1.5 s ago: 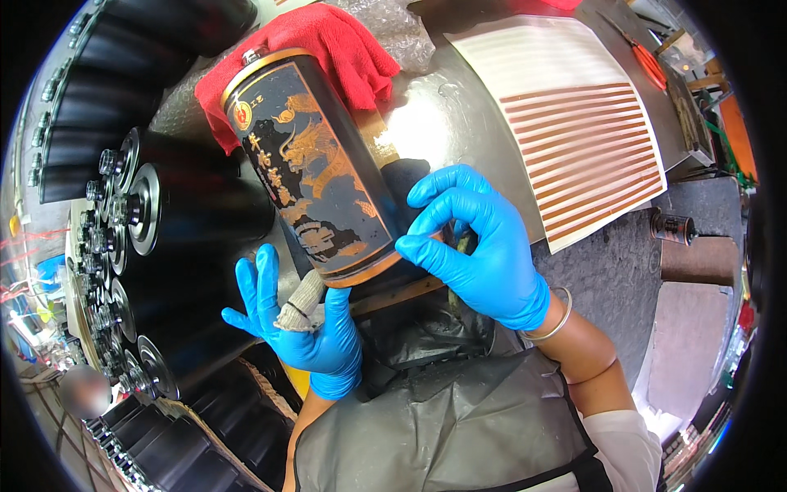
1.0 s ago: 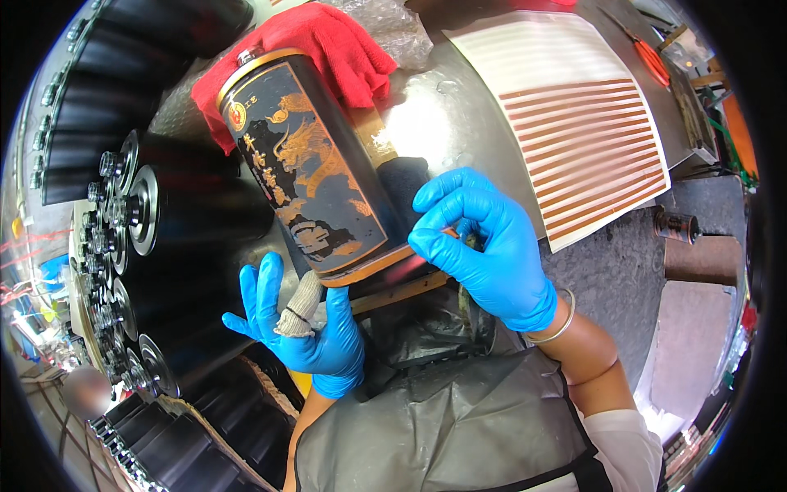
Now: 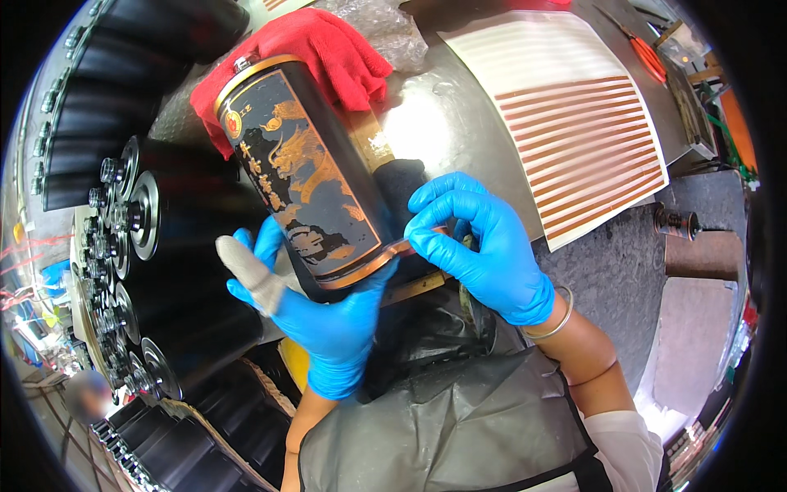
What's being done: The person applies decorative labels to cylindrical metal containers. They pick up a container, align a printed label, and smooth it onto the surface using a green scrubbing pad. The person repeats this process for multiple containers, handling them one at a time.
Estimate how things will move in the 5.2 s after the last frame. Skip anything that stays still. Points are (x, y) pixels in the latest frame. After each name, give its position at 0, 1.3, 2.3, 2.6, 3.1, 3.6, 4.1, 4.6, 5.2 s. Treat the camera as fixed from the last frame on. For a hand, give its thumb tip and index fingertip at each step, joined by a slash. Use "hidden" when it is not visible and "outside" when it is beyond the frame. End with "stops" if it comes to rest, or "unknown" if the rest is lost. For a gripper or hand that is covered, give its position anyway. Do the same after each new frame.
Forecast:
gold decorative strip: (375, 264) (355, 276) (370, 268) (373, 267) (389, 256) (359, 278) (367, 270) (343, 281) (363, 274)
left hand: (391, 254)/(275, 218) (389, 255)/(314, 238) (341, 282)/(285, 276) (338, 279)/(289, 276) (358, 267)/(300, 252) (376, 267)/(250, 223) (344, 282)/(291, 270) (367, 265)/(322, 247) (332, 277)/(264, 200)
right hand: (418, 243)/(421, 237) (412, 237)/(415, 231) (409, 248)/(417, 238) (413, 249)/(422, 241) (408, 241)/(419, 234) (399, 266)/(404, 250) (402, 250)/(411, 242) (403, 246)/(409, 229) (407, 249)/(400, 189)

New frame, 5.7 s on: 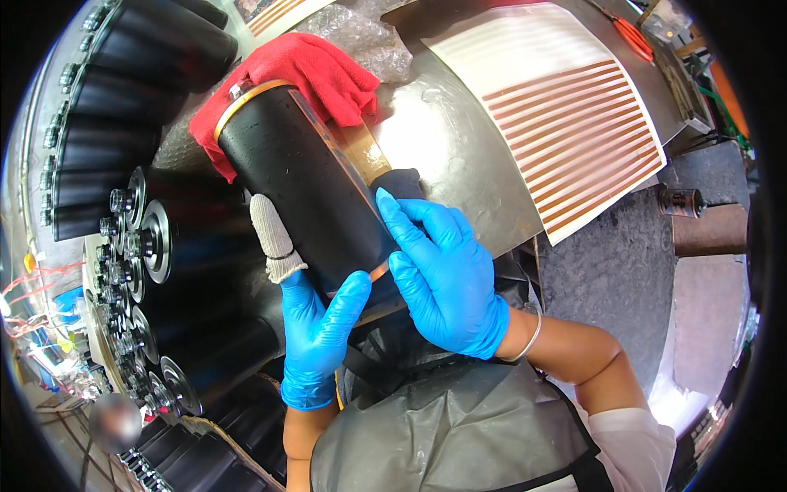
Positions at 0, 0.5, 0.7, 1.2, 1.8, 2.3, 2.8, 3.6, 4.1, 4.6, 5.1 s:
black metal container with dragon label: (305, 191) (313, 177) (306, 173) (309, 195) (306, 184) (313, 194) (331, 191) (709, 281) (721, 252) (706, 239) (706, 239)
gold decorative strip: (379, 271) (389, 256) (377, 266) (347, 288) (361, 279) (345, 289) (357, 285) hidden hidden hidden hidden
green scrubbing pad: hidden (473, 229) (446, 242) (408, 272) (409, 273) (403, 274) (291, 91) (714, 338) hidden hidden hidden
left hand: (367, 278)/(278, 207) (363, 274)/(351, 253) (378, 271)/(398, 244) (371, 275)/(278, 234) (373, 267)/(341, 212) (342, 280)/(262, 251) (315, 354)/(271, 305) (510, 233)/(483, 184) (512, 238)/(536, 197) (682, 208)/(689, 178) (649, 453)/(668, 426)
right hand: (395, 258)/(386, 195) (493, 157)/(431, 184) (454, 221)/(440, 213) (406, 265)/(422, 244) (408, 266)/(423, 244) (402, 272)/(416, 248) (224, 85)/(253, 80) (714, 289)/(715, 279) (693, 239)/(691, 245) (697, 247)/(700, 247) (701, 230)/(697, 231)

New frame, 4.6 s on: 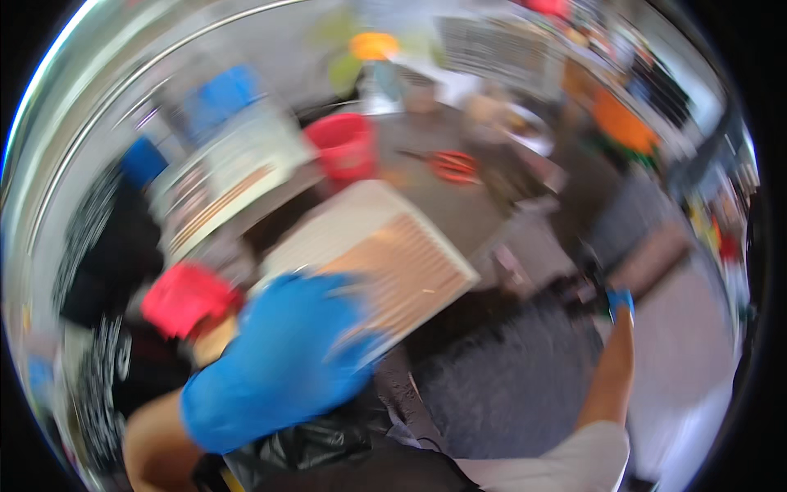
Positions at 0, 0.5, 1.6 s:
left hand: (367, 339)/(356, 315) outside/(280, 481) (111, 362)/(101, 362)
right hand: (605, 300)/(611, 297) (594, 286)/(591, 290) (240, 388)/(230, 344)

